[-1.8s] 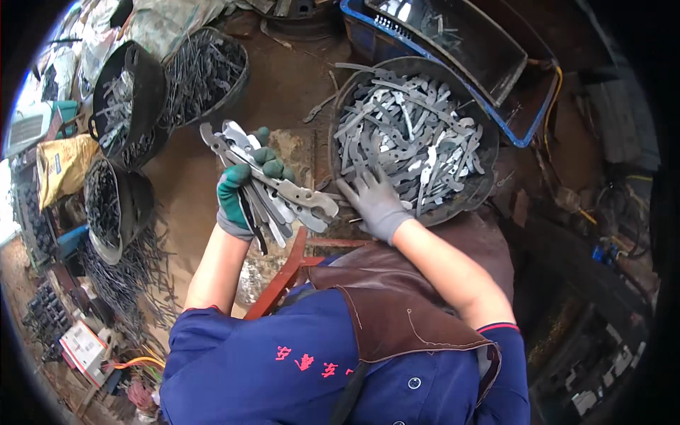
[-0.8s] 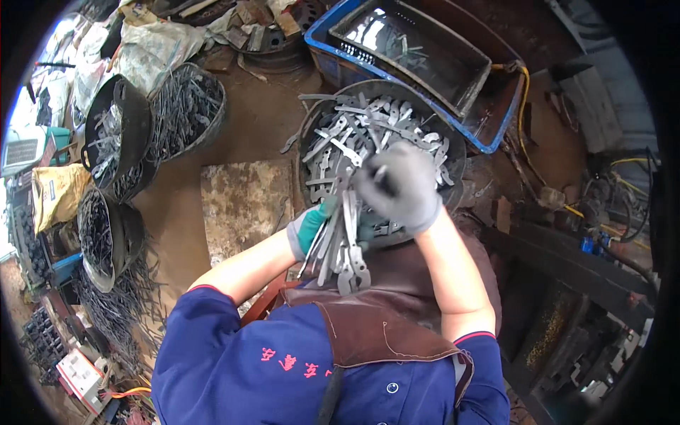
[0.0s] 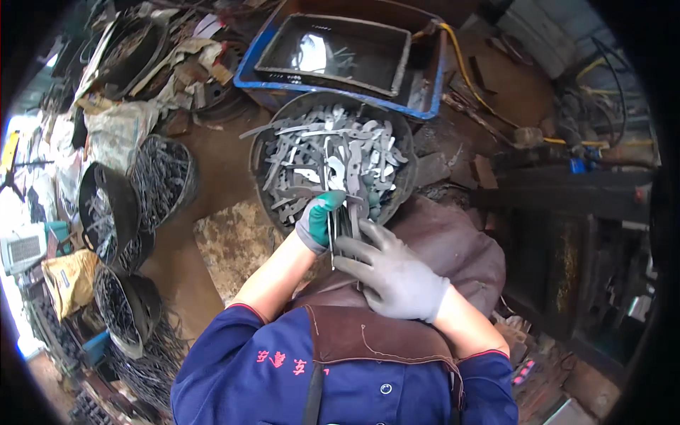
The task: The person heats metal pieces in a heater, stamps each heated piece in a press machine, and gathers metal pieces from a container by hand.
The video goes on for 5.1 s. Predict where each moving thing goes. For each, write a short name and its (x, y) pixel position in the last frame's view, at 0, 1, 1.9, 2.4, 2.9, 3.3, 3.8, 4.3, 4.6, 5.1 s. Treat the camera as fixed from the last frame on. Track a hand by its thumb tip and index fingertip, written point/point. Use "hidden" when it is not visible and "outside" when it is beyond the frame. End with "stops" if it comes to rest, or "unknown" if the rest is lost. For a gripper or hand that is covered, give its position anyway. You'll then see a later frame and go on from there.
bundle of flat metal blanks: (344, 218) (465, 286) (534, 263) (539, 325) (521, 360) (527, 348) (485, 339) (482, 332) (495, 297) (466, 331)
left hand: (338, 192)/(364, 181) (470, 281)/(475, 288) (550, 260)/(547, 267) (538, 333)/(547, 329) (507, 371)/(527, 364) (508, 351)/(521, 347) (493, 337)/(487, 341) (478, 337)/(479, 340) (492, 300)/(501, 295) (465, 330)/(471, 326)
right hand: (372, 278)/(348, 253) (533, 244)/(511, 225) (552, 258)/(541, 249) (550, 339)/(546, 320) (511, 383)/(519, 365) (530, 363)/(531, 369) (526, 337)/(529, 318) (500, 355)/(500, 344) (498, 355)/(497, 348) (508, 315)/(500, 288)

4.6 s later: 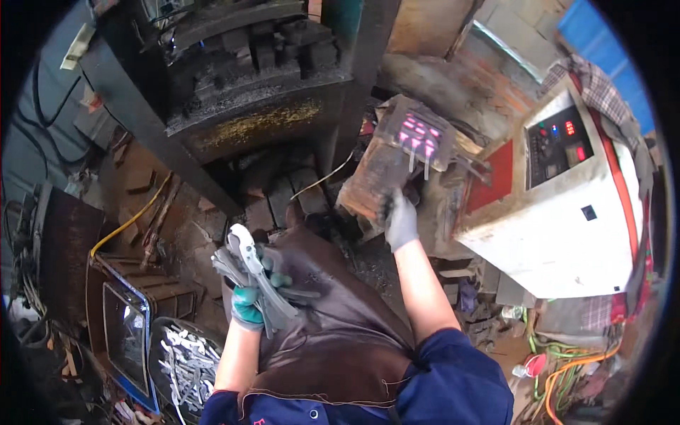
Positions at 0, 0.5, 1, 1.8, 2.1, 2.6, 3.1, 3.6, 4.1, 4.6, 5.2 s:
bundle of flat metal blanks: (255, 278) (295, 313) (264, 281) (254, 272) (253, 272) (251, 269) (253, 266) (271, 267) stops
flat metal plier blank: (403, 138) (403, 138) (403, 138) (398, 164) (265, 76) (252, 51) stops
flat metal plier blank: hidden hidden hidden hidden hidden hidden hidden (258, 238) (405, 150) (400, 143) (400, 143)
left hand: (249, 294)/(263, 258) (292, 316)/(310, 284) (250, 284)/(265, 256) (242, 276)/(256, 248) (244, 278)/(260, 249) (241, 275)/(253, 242) (248, 269)/(260, 241) (260, 269)/(277, 241) (263, 261)/(274, 237) (260, 264)/(272, 237) (258, 266)/(272, 235)
right hand: (397, 189)/(385, 193) (273, 262)/(254, 262) (398, 194)/(389, 197) (400, 186)/(387, 181) (302, 102)/(294, 120) (265, 59)/(260, 72) (286, 243)/(297, 241) (304, 251)/(305, 250) (405, 171)/(399, 172) (400, 172)/(396, 171) (345, 115)/(332, 128)

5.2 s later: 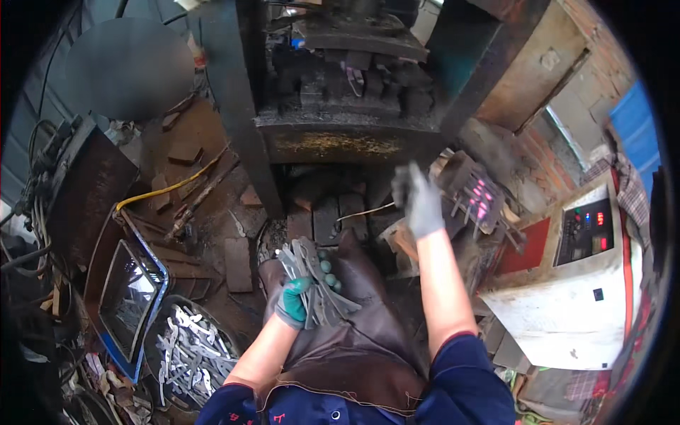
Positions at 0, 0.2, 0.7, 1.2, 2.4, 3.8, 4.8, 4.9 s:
bundle of flat metal blanks: (314, 282) (300, 287) (287, 288) (307, 288) (302, 285) (310, 287) (301, 284) (301, 290)
flat metal plier blank: (354, 78) (328, 74) hidden hidden hidden hidden hidden hidden
flat metal plier blank: (472, 203) (472, 203) (472, 203) (464, 207) (340, 81) (340, 81) hidden hidden
left hand: (306, 283)/(321, 255) (296, 287)/(313, 261) (289, 283)/(305, 272) (298, 288)/(309, 262) (294, 283)/(309, 255) (304, 282)/(318, 258) (300, 286)/(316, 270) (291, 290)/(306, 262)
right hand: (414, 161)/(398, 170) (341, 93)/(329, 104) (300, 213)/(291, 194) (463, 224)/(457, 215) (365, 241)/(362, 252) (453, 222)/(445, 226) (378, 228)/(366, 232) (440, 235)/(424, 242)

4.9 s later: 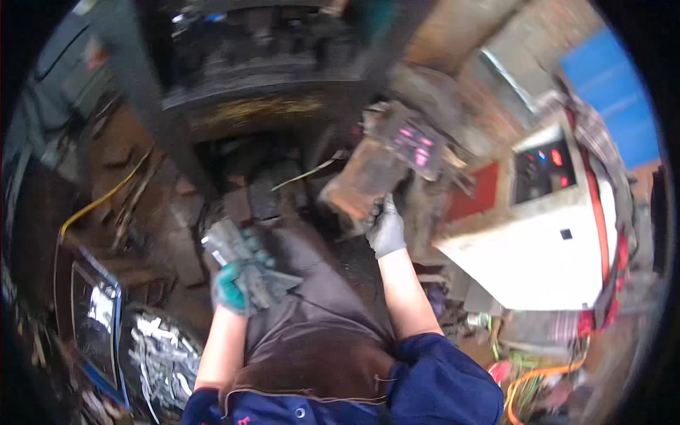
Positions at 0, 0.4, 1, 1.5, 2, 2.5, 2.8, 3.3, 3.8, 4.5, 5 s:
bundle of flat metal blanks: (246, 266) (255, 264) (251, 261) (255, 259) (263, 263) (260, 266) (260, 263) (256, 262) (273, 250) (260, 260) (254, 262)
flat metal plier blank: (421, 159) (421, 182) (276, 34) (274, 41) (274, 41) (274, 41) (274, 41) (274, 41) (51, 262) hidden hidden
flat metal plier blank: (402, 138) (402, 138) (402, 138) (402, 138) (402, 138) (402, 138) (402, 138) (402, 138) (398, 144) (393, 153) (279, 35)
flat metal plier blank: hidden hidden hidden hidden (280, 234) (418, 199) (422, 177) (427, 171) stops
left hand: (236, 268)/(249, 236) (247, 263)/(258, 232) (244, 262)/(256, 228) (243, 258)/(263, 228) (251, 264)/(277, 234) (248, 266)/(263, 233) (249, 264)/(262, 231) (249, 267)/(265, 230) (264, 253)/(276, 247) (250, 263)/(263, 230) (245, 265)/(259, 230)
right hand: (390, 192)/(374, 201) (419, 198)/(410, 204) (284, 38)/(276, 56) (309, 243)/(309, 245) (273, 207)/(278, 209) (414, 222)/(410, 215) (416, 197)/(411, 193) (308, 58)/(293, 75) (190, 185)/(187, 149) (387, 170)/(374, 171) (282, 40)/(270, 59)

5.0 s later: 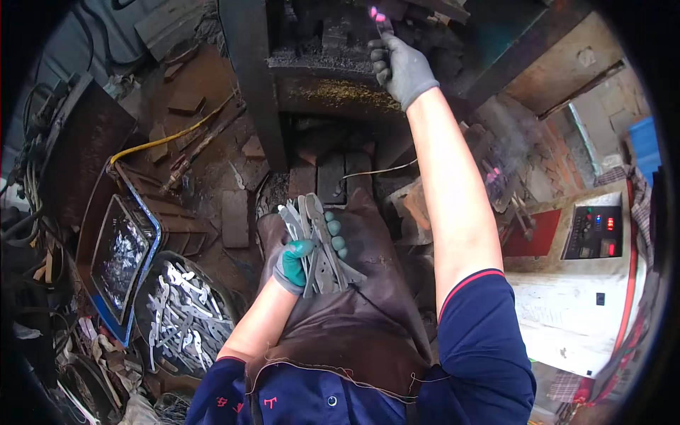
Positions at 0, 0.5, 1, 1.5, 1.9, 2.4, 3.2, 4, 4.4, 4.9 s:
flat metal plier blank: (382, 27) hidden hidden hidden (373, 24) (373, 24) (158, 139) hidden hidden hidden
flat metal plier blank: (491, 177) (491, 177) (491, 177) (491, 177) (491, 177) (491, 177) (491, 177) (489, 185) (465, 128) (382, 26)
flat metal plier blank: hidden hidden (352, 224) (472, 211) (475, 187) (477, 173) hidden (487, 165) stops
left hand: (308, 246)/(327, 213) (312, 239)/(332, 209) (316, 244)/(336, 214) (323, 241)/(336, 213) (321, 243)/(334, 214) (321, 243)/(334, 213) (332, 235)/(347, 226) (319, 244)/(332, 215) (320, 244)/(332, 213) (312, 244)/(327, 212)
right hand: (387, 32)/(372, 47) (348, 250)/(358, 243) (349, 246)/(356, 248) (458, 220)/(459, 216) (454, 200)/(452, 192) (463, 181)/(454, 178) (230, 164)/(233, 157) (478, 194)/(463, 187) (464, 168)/(448, 171) (390, 35)/(370, 44)

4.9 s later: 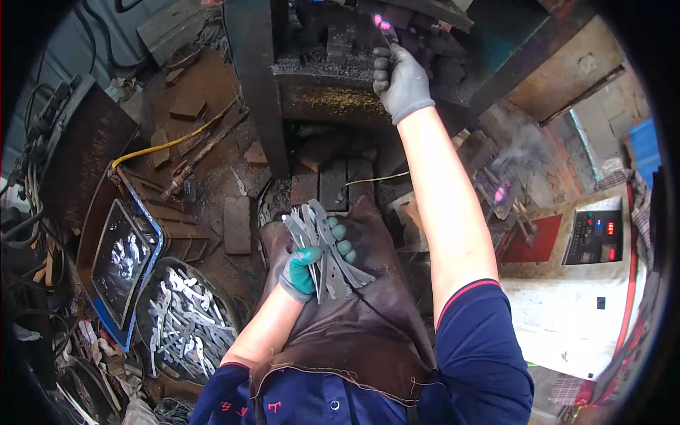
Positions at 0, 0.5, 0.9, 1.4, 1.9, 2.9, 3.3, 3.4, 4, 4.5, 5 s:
flat metal plier blank: (498, 198) (498, 198) (498, 198) (498, 198) (498, 198) (498, 198) (488, 211) (486, 194) (379, 33) (378, 46) hidden
flat metal plier blank: hidden hidden (401, 214) (492, 210) (492, 185) (492, 185) hidden hidden hidden hidden hidden
flat metal plier blank: hidden hidden hidden hidden hidden hidden hidden hidden hidden (346, 260) (383, 217)
right hand: (394, 43)/(374, 52) (367, 251)/(369, 248) (396, 235)/(390, 235) (468, 219)/(465, 214) (467, 197)/(460, 196) (446, 202)/(432, 206) (481, 224)/(469, 226) (478, 215)/(466, 220) (398, 44)/(377, 62) (366, 257)/(373, 247) (393, 259)/(383, 261)

